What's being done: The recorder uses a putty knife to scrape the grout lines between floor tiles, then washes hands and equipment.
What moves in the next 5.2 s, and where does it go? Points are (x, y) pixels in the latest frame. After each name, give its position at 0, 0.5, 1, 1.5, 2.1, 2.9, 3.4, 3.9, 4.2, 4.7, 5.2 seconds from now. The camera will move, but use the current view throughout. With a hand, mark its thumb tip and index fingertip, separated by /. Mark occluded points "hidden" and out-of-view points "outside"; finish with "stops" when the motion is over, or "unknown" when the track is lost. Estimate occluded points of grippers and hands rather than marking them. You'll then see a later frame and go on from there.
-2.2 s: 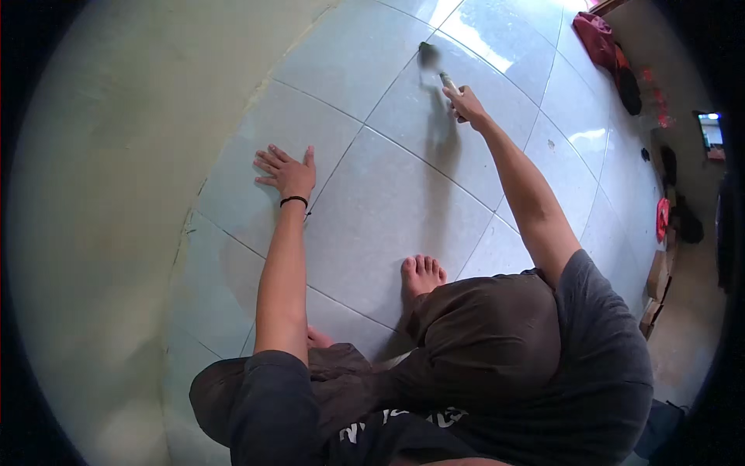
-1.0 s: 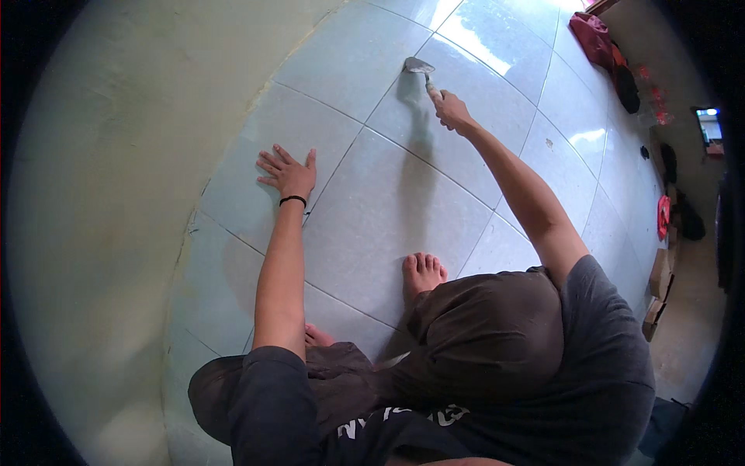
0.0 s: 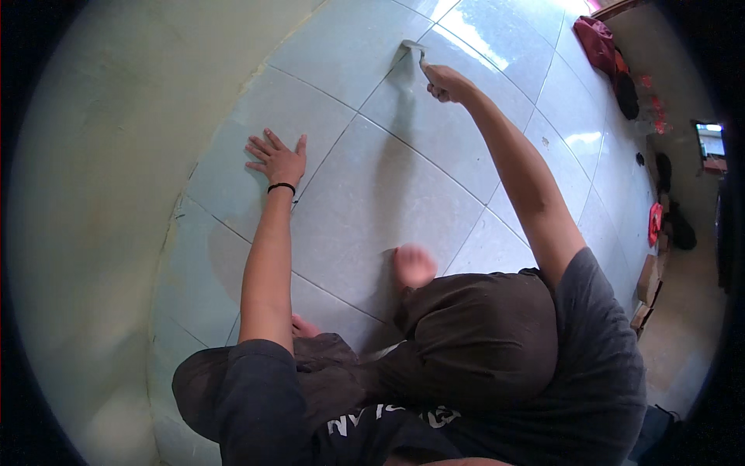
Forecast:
metal trowel (putty knife) with pale handle: (421, 56) (412, 64) (421, 53) (413, 65) (409, 75) (411, 84) (453, 99) (451, 87) (446, 80) (445, 74) (449, 81)
right hand: (423, 62)/(431, 81) (412, 75)/(418, 94) (420, 64)/(425, 80) (412, 79)/(416, 98) (409, 95)/(420, 104) (423, 106)/(432, 99) (457, 119)/(465, 94) (454, 108)/(457, 86) (450, 102)/(455, 82) (452, 93)/(455, 76) (456, 99)/(458, 87)

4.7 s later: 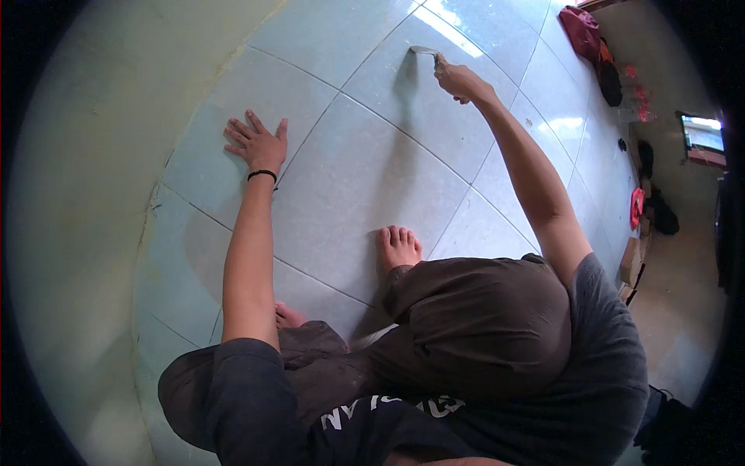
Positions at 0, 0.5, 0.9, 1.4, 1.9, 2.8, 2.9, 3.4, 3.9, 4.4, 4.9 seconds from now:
metal trowel (putty knife) with pale handle: (433, 55) (437, 61) (435, 54) (434, 60) (432, 56) (430, 54) (434, 52) (423, 60) (417, 52) (412, 61) (406, 75)
right hand: (440, 73)/(442, 57) (444, 79)/(445, 67) (443, 72)/(444, 63) (438, 80)/(442, 63) (435, 80)/(441, 60) (428, 79)/(431, 57) (431, 76)/(434, 54) (437, 94)/(432, 60) (417, 74)/(417, 77) (528, 34)/(516, 17) (441, 87)/(450, 98)

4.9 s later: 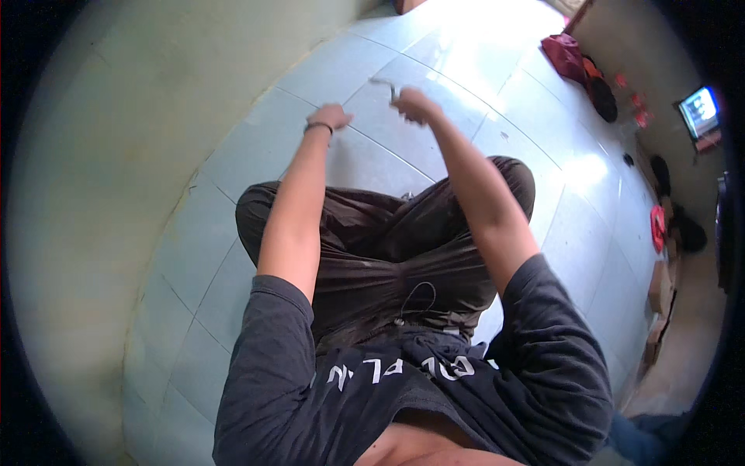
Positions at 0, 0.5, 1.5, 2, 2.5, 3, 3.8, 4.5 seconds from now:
metal trowel (putty knife) with pale handle: (392, 89) (407, 111) stops
left hand: (374, 111)/(361, 105) (376, 140)/(362, 123) (383, 135)/(363, 116) (389, 131)/(368, 112) (387, 132)/(367, 112) (383, 127)/(368, 110) stops
right hand: (419, 96)/(428, 106) (410, 134)/(412, 110) (406, 128)/(410, 106) (398, 125)/(408, 104) (402, 130)/(409, 106) (403, 124)/(410, 104) (404, 120)/(413, 104) (399, 118)/(411, 104)

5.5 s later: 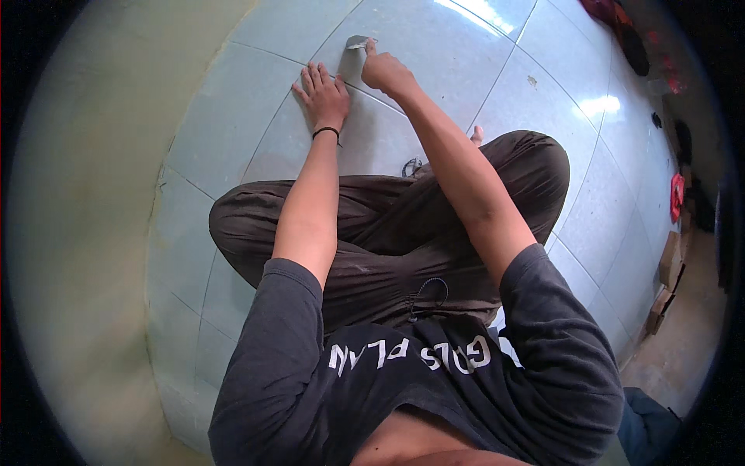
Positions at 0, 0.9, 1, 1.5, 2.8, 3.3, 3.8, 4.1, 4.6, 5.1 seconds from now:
metal trowel (putty knife) with pale handle: (363, 45) (359, 49) (377, 39) (359, 51) (365, 49) (373, 44) (362, 45) (363, 49) (382, 39) (376, 44)
right hand: (374, 64)/(374, 35) (365, 69)/(372, 45) (377, 64)/(381, 37) (375, 69)/(375, 40) (369, 71)/(377, 50) (381, 65)/(385, 46) (374, 64)/(378, 41) (376, 70)/(378, 49) (391, 61)/(394, 41) (384, 61)/(388, 38)

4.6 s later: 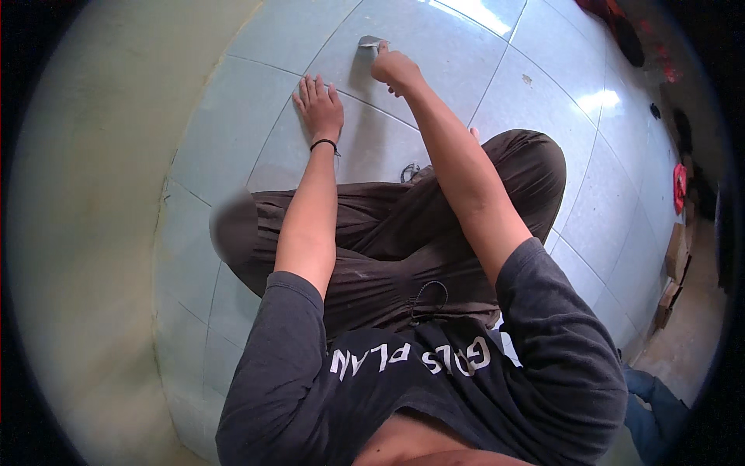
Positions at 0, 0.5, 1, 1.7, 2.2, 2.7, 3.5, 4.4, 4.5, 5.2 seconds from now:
metal trowel (putty knife) with pale handle: (375, 45) (369, 50) (373, 45) (334, 54) (333, 49) (329, 43) (324, 42) (341, 27) stops
right hand: (384, 67)/(387, 47) (377, 67)/(380, 44) (380, 63)/(381, 37) (332, 83)/(345, 48) (338, 79)/(343, 47) (338, 64)/(343, 40) (330, 64)/(340, 43) (351, 48)/(356, 26) (347, 51)/(353, 30) (352, 43)/(356, 24)

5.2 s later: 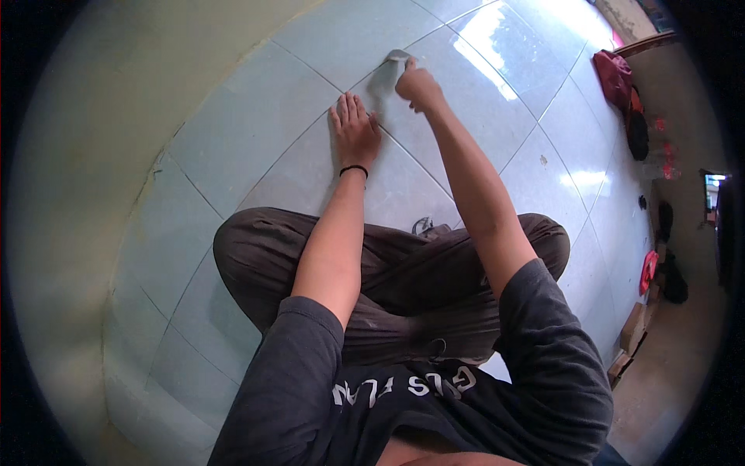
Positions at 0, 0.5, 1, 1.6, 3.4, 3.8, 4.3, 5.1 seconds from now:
metal trowel (putty knife) with pale handle: (404, 59) (413, 48) (407, 58) (408, 48) (421, 57) (419, 46) (410, 34) (411, 39)
right hand: (408, 79)/(416, 59) (416, 70)/(423, 55) (412, 78)/(416, 62) (413, 69)/(419, 51) (420, 76)/(432, 53) (417, 68)/(425, 46) (411, 53)/(420, 37) (417, 54)/(422, 36)

